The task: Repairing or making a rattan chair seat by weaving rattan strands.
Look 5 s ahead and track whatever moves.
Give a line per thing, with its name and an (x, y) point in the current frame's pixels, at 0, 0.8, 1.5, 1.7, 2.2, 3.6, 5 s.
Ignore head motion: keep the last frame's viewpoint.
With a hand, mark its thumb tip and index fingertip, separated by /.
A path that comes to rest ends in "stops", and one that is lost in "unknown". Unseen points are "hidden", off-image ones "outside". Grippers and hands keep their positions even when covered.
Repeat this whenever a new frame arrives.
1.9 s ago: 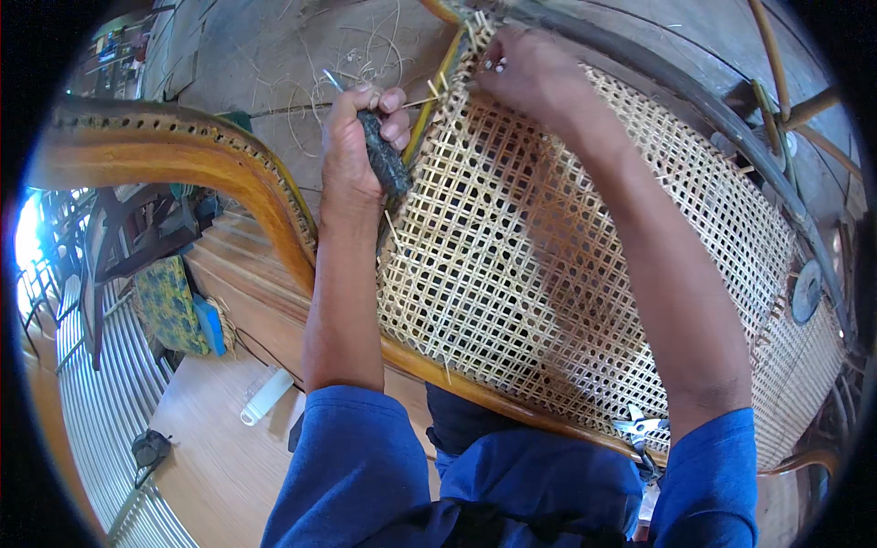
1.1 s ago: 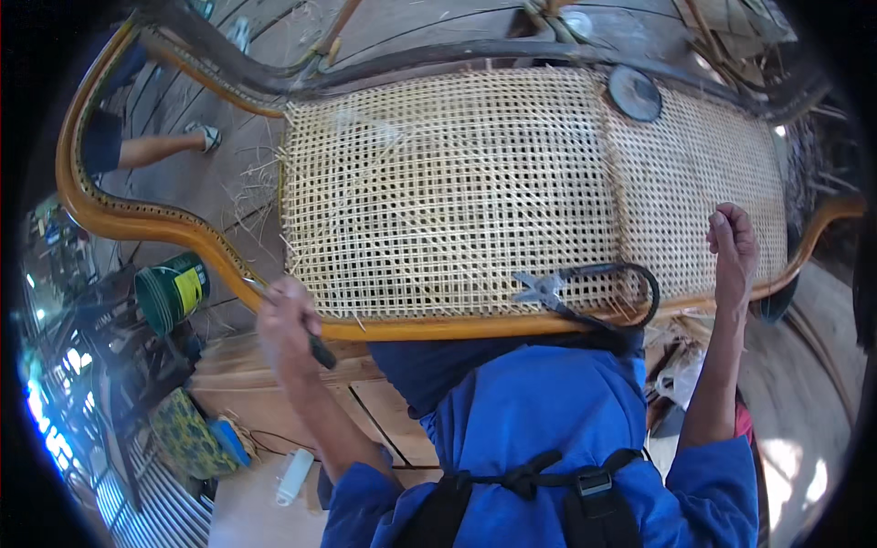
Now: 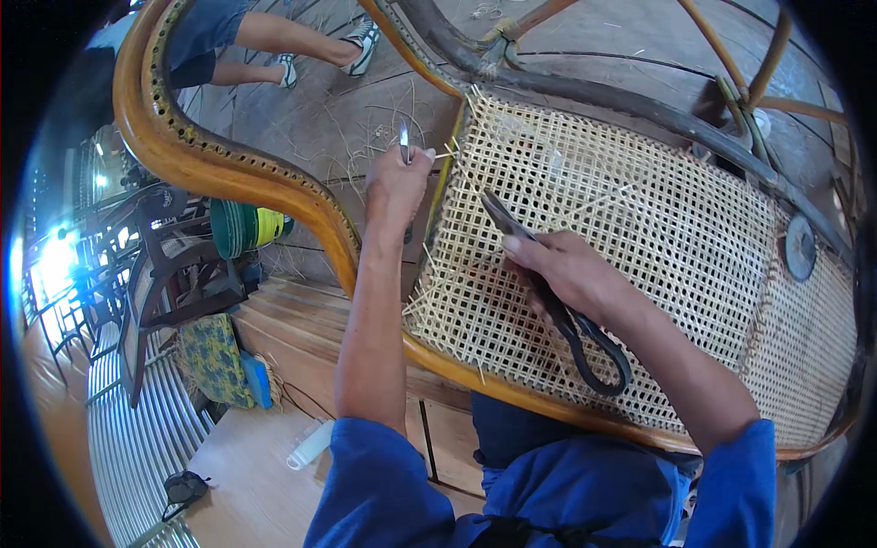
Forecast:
small knife with dark wrapped handle: (406, 158) (415, 158) (402, 284) (366, 312) (535, 412) (614, 411) (599, 399)
large black-handled scissors: (555, 295) (525, 240) (558, 387) (615, 396) (695, 449) (653, 477) (653, 477)
small bundle of pale rattan strands: (743, 491) (743, 491) (743, 491) (743, 491) (743, 491) (739, 454) (733, 468)
long single rattan strand: (582, 208) (586, 199) (500, 245) (482, 258) (580, 379) hidden hidden
left hand: (428, 153)/(421, 165) (431, 151)/(427, 163) (409, 293)/(399, 291) (384, 304)/(389, 305) (552, 400)/(558, 395) (626, 416)/(602, 419) (611, 406)/(593, 403)
right hand: (509, 244)/(520, 278) (459, 183)/(489, 225) (522, 369)/(539, 387) (584, 385)/(599, 387) (680, 463)/(700, 443) (739, 457)/(727, 461) (782, 453)/(782, 451)

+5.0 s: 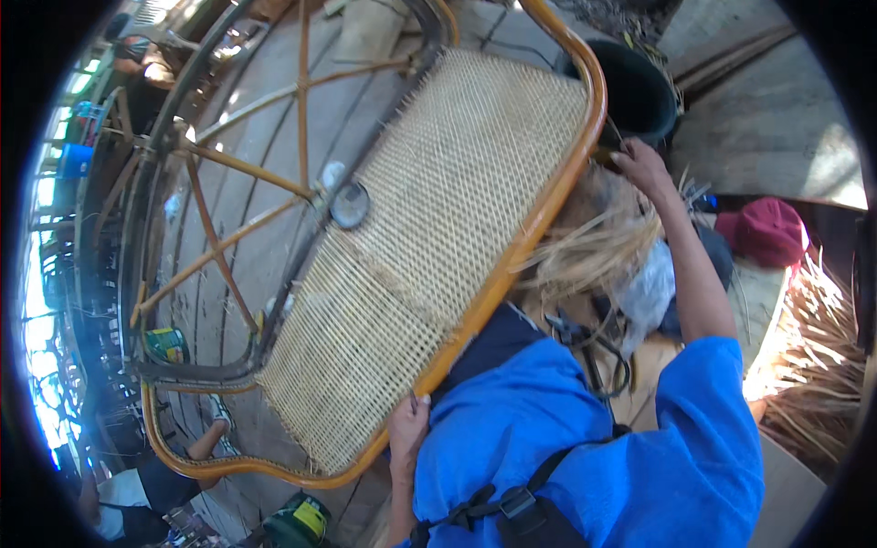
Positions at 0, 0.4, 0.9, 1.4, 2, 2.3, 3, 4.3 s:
small knife with dark wrapped handle: (414, 406) (418, 401) (463, 351) (582, 324) (640, 405) (608, 397) (505, 359) (486, 298)
small bundle of pale rattan strands: (596, 247) (596, 247) (596, 247) (619, 249) (703, 270) (746, 270) (722, 293) (722, 293)
long single rattan strand: hidden (632, 236) (627, 282) hidden hidden hidden (539, 314) (534, 322)
left hand: (425, 399)/(423, 409) (432, 397)/(431, 403) (485, 350)/(478, 340) (577, 327)/(578, 311) (634, 416)/(647, 381) (610, 419)/(604, 409) (548, 334)/(538, 349) (508, 244)/(510, 249)
right hand: (616, 153)/(620, 151) (642, 266)/(641, 282) (615, 297)/(609, 300) (642, 216)/(630, 220) (734, 245)/(728, 229) (764, 247)/(751, 240) (738, 299)/(740, 295) (562, 363)/(562, 356)

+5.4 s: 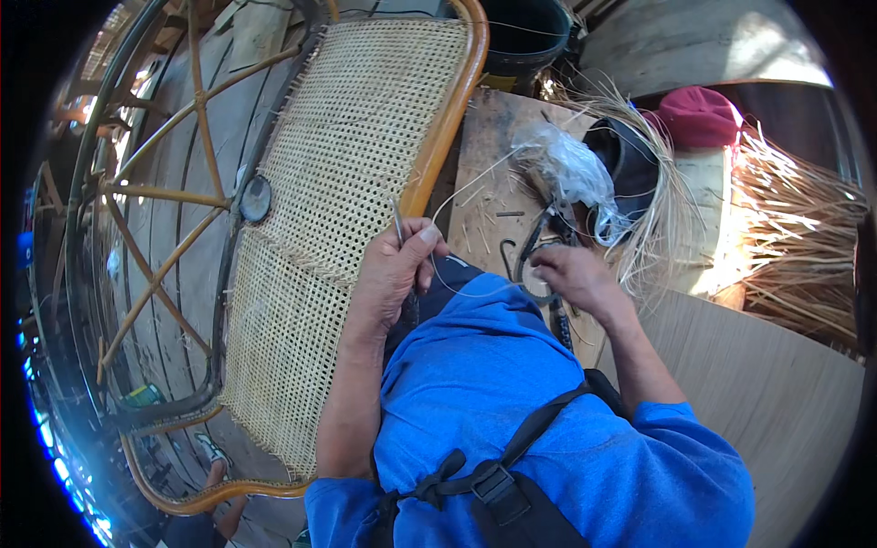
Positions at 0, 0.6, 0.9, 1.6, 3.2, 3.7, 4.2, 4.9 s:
small knife with dark wrapped handle: (407, 274) (417, 300) (399, 314) (370, 337) (221, 503) (245, 441) (314, 313) hidden
long single rattan strand: (466, 290) (479, 258) (487, 242) (374, 237) (369, 335) (164, 474) (192, 328) (220, 145)
left hand: (434, 229)/(438, 235) (442, 259)/(460, 248) (473, 268)/(478, 248) (374, 334)/(386, 333) (194, 504)/(201, 506) (136, 479)/(130, 481) (286, 245)/(297, 224) (248, 384)/(223, 376)
right hand: (542, 266)/(541, 262) (466, 267)/(447, 271) (507, 232)/(507, 241) (373, 122)/(376, 117) (438, 295)/(436, 287) unknown

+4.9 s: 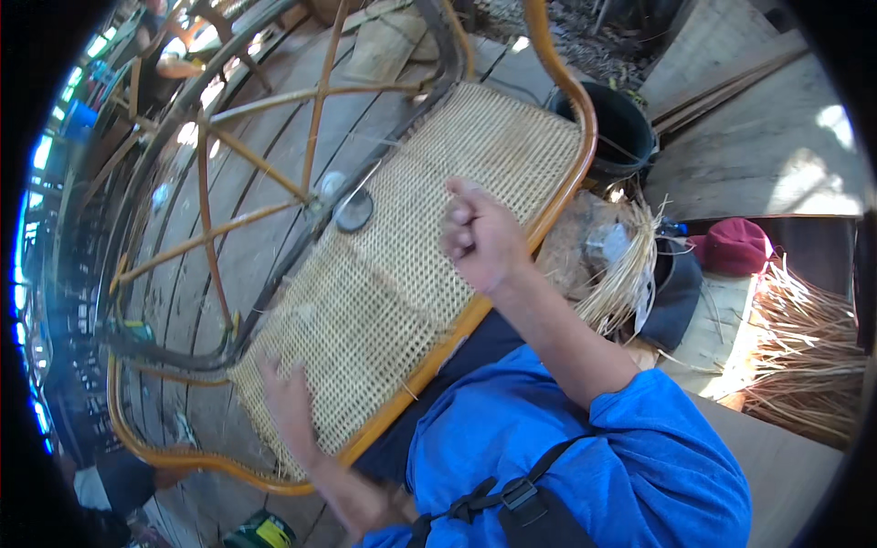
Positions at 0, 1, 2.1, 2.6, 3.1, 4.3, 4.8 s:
small knife with dark wrapped handle: hidden (395, 352) (337, 380) (350, 369) (369, 371) (372, 385) (383, 394)
small bundle of pale rattan strands: (625, 271) (625, 271) (704, 269) (743, 256) (717, 259) (687, 262) (687, 262)
long single rattan strand: (391, 148) (379, 282) (376, 438) (383, 415) (387, 438) (412, 421) (418, 451)
left hand: (297, 370)/(269, 353) (412, 348)/(412, 338) (306, 347)/(316, 352) (323, 331)/(332, 335) (355, 330)/(359, 329) (355, 351)/(363, 355) (384, 366)/(391, 359)
right hand: (470, 180)/(458, 183) (397, 322)/(392, 321) (718, 245)/(711, 244) (737, 240)/(734, 231) (709, 262)/(709, 245) (714, 181)/(705, 183) (485, 233)/(483, 237)

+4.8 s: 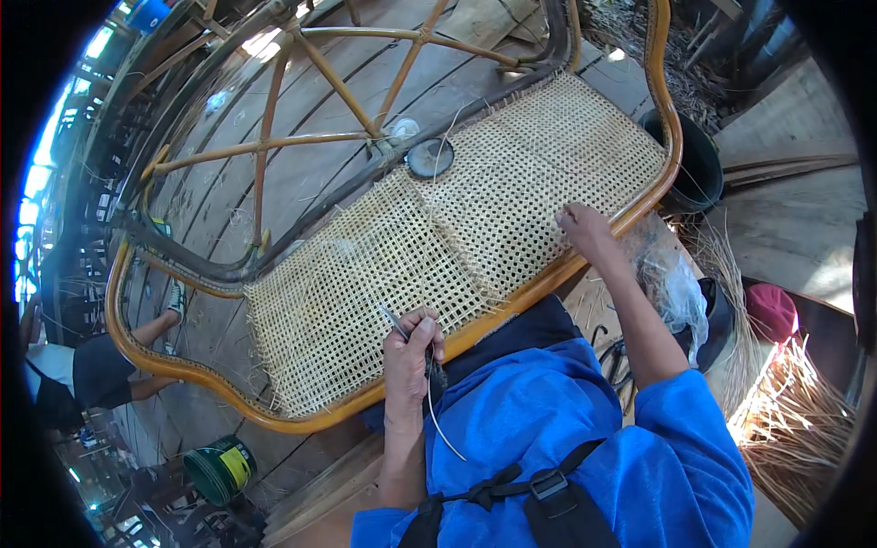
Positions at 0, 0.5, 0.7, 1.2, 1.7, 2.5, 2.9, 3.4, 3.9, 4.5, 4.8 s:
small knife with dark wrapped handle: (418, 349) (428, 323) (416, 335) (404, 362) (429, 359) (411, 348) (383, 353) (374, 330) (406, 360) (420, 353) (390, 339)
round metal lid: (429, 158) (429, 158) (429, 158) (429, 158) (429, 158) (429, 158) (429, 158) (441, 163) (428, 311) (409, 284) (515, 145)
long single rattan strand: (436, 418) (463, 277) (454, 265) (452, 284) (460, 278) (454, 207) (446, 164) (418, 210) (419, 316) (410, 248) (446, 235)
left hand: (428, 320)/(435, 315) (451, 313)/(456, 316) (442, 328)/(446, 325) (428, 363)/(431, 358) (443, 365)/(442, 363) (426, 337)/(429, 343) (400, 341)/(404, 345) (395, 318)/(401, 316) (416, 337)/(425, 357) (407, 310)/(417, 316) (309, 441)/(302, 429)
right hand: (560, 216)/(553, 220) (470, 201)/(463, 203) (464, 183)/(456, 185) (477, 182)/(470, 184) (470, 193)/(464, 197) (457, 178)/(451, 180) (457, 147)/(448, 152) (438, 151)/(450, 143) (430, 290)/(428, 288) (407, 274)/(408, 253) (507, 140)/(507, 140)

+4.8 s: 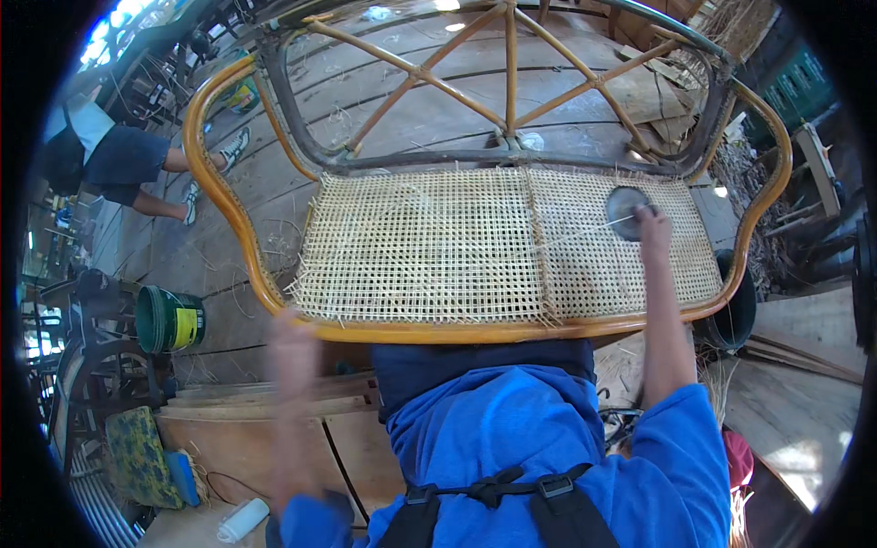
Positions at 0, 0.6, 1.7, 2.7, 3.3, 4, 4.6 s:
small knife with dark wrapped handle: (453, 296) (423, 248) hidden hidden (428, 345) (438, 311) (427, 325)
round metal lid: (628, 214) (449, 222) (506, 154) (523, 235) (464, 273) (444, 293) (458, 297)
long single rattan strand: (548, 244) (445, 237) (458, 392) (298, 187) (435, 360) (450, 369) (435, 374)
left hand: (308, 341)/(308, 327) (436, 246)/(430, 266) (378, 228)/(386, 234) (264, 296)/(265, 276) (438, 302)/(444, 313) (456, 306)/(458, 317) (448, 314)/(450, 331)
right hand: (627, 206)/(625, 206) (465, 210)/(460, 213) (524, 142)/(520, 138) (533, 221)/(531, 213) (476, 256)/(474, 253) (457, 267)/(453, 273) (467, 273)/(448, 278)

